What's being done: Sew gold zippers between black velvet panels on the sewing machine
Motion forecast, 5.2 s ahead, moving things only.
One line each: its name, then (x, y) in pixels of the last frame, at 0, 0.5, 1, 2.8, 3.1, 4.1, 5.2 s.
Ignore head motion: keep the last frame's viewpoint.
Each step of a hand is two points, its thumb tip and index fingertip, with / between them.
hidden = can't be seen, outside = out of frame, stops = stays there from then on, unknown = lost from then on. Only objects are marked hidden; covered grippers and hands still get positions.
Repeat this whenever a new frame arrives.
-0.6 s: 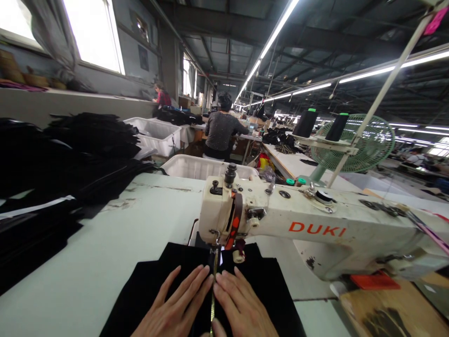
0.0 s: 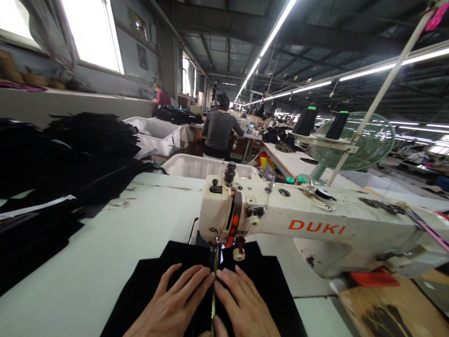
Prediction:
black velvet panels with gold zipper: (213, 292) (214, 285) (213, 278) (217, 319) outside outside (211, 310)
left hand: (196, 318)/(217, 280) (205, 310)/(219, 270) (206, 301)/(218, 261) unknown
right hand: (229, 309)/(212, 283) (221, 296)/(213, 271) (214, 289)/(212, 263) outside outside outside outside

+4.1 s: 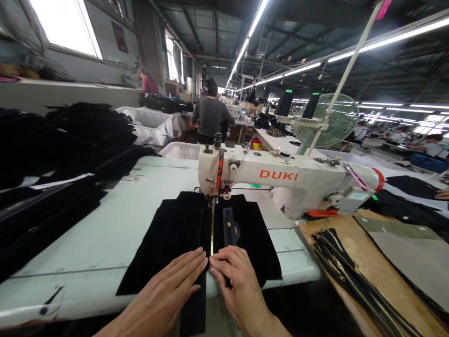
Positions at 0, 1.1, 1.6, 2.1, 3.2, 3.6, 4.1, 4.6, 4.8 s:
black velvet panels with gold zipper: (209, 239) (209, 233) (209, 216) (207, 205) (198, 201) (200, 201) (198, 200) stops
right hand: (216, 267)/(205, 265) (215, 260)/(207, 265) (215, 234)/(210, 241) (212, 224)/(208, 227) (215, 215)/(213, 211) stops

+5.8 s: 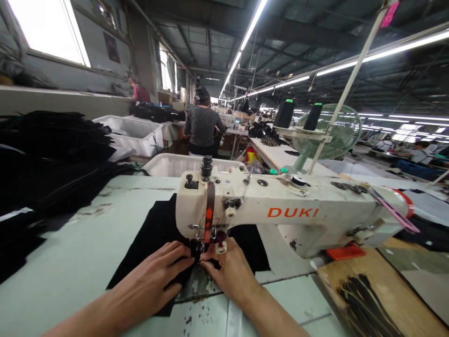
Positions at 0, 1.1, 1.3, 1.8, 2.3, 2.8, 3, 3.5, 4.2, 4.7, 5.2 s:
left hand: (173, 276)/(199, 262) (168, 282)/(197, 268) (173, 277)/(198, 271) (188, 268)/(203, 271) (186, 269)/(201, 271) (176, 274)/(200, 270) (178, 275)/(199, 272) (178, 267)/(194, 261) (183, 267)/(204, 269) (183, 257)/(202, 259) (180, 261)/(204, 255)
right hand: (203, 263)/(199, 261) (205, 264)/(199, 263) (207, 266)/(200, 258) (213, 265)/(203, 255) (211, 254)/(210, 247) (216, 257)/(211, 246) (208, 262)/(198, 257) (203, 261)/(201, 260) (204, 264)/(200, 261) (206, 256)/(198, 253) (207, 256)/(204, 259)

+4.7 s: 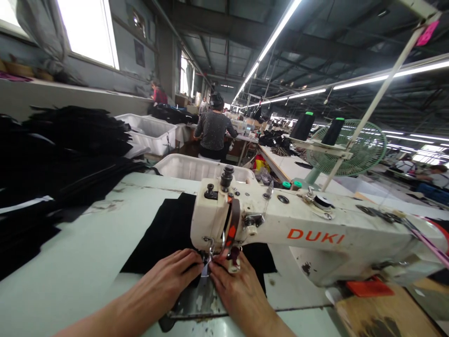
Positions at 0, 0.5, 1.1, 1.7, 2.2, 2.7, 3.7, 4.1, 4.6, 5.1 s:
black velvet panels with gold zipper: (188, 240) (187, 239) (191, 253) outside outside hidden hidden hidden hidden hidden
left hand: (190, 268)/(209, 272) (186, 271)/(210, 267) (189, 254)/(200, 239) unknown
right hand: (214, 269)/(206, 264) (214, 269)/(211, 272) (210, 278)/(215, 273) (154, 304)/(168, 266) outside outside unknown

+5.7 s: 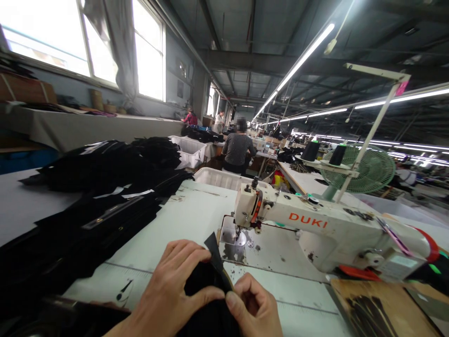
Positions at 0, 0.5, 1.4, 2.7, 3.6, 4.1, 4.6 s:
black velvet panels with gold zipper: (209, 304) (210, 304) (216, 307) (215, 312) (200, 311) (207, 318) outside
left hand: (222, 287)/(211, 268) (225, 294)/(216, 281) (226, 278)/(219, 287) (224, 285)/(225, 291) (210, 274)/(202, 284) unknown
right hand: (230, 291)/(234, 307) (232, 296)/(233, 309) (235, 283)/(234, 304) (229, 270)/(233, 280) (216, 328)/(226, 317) outside/(234, 335) (213, 334)/outside

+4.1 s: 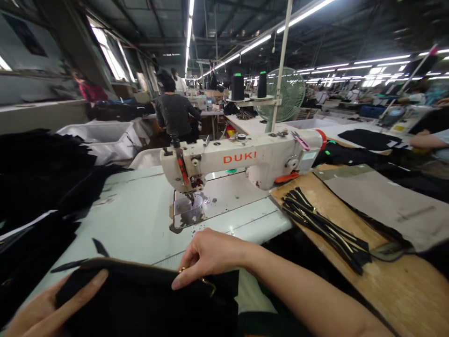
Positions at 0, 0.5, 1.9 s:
black velvet panels with gold zipper: (144, 300) (160, 314) (178, 320)
right hand: (170, 301)/(184, 288) (164, 301)/(181, 296) (160, 291)/(184, 297)

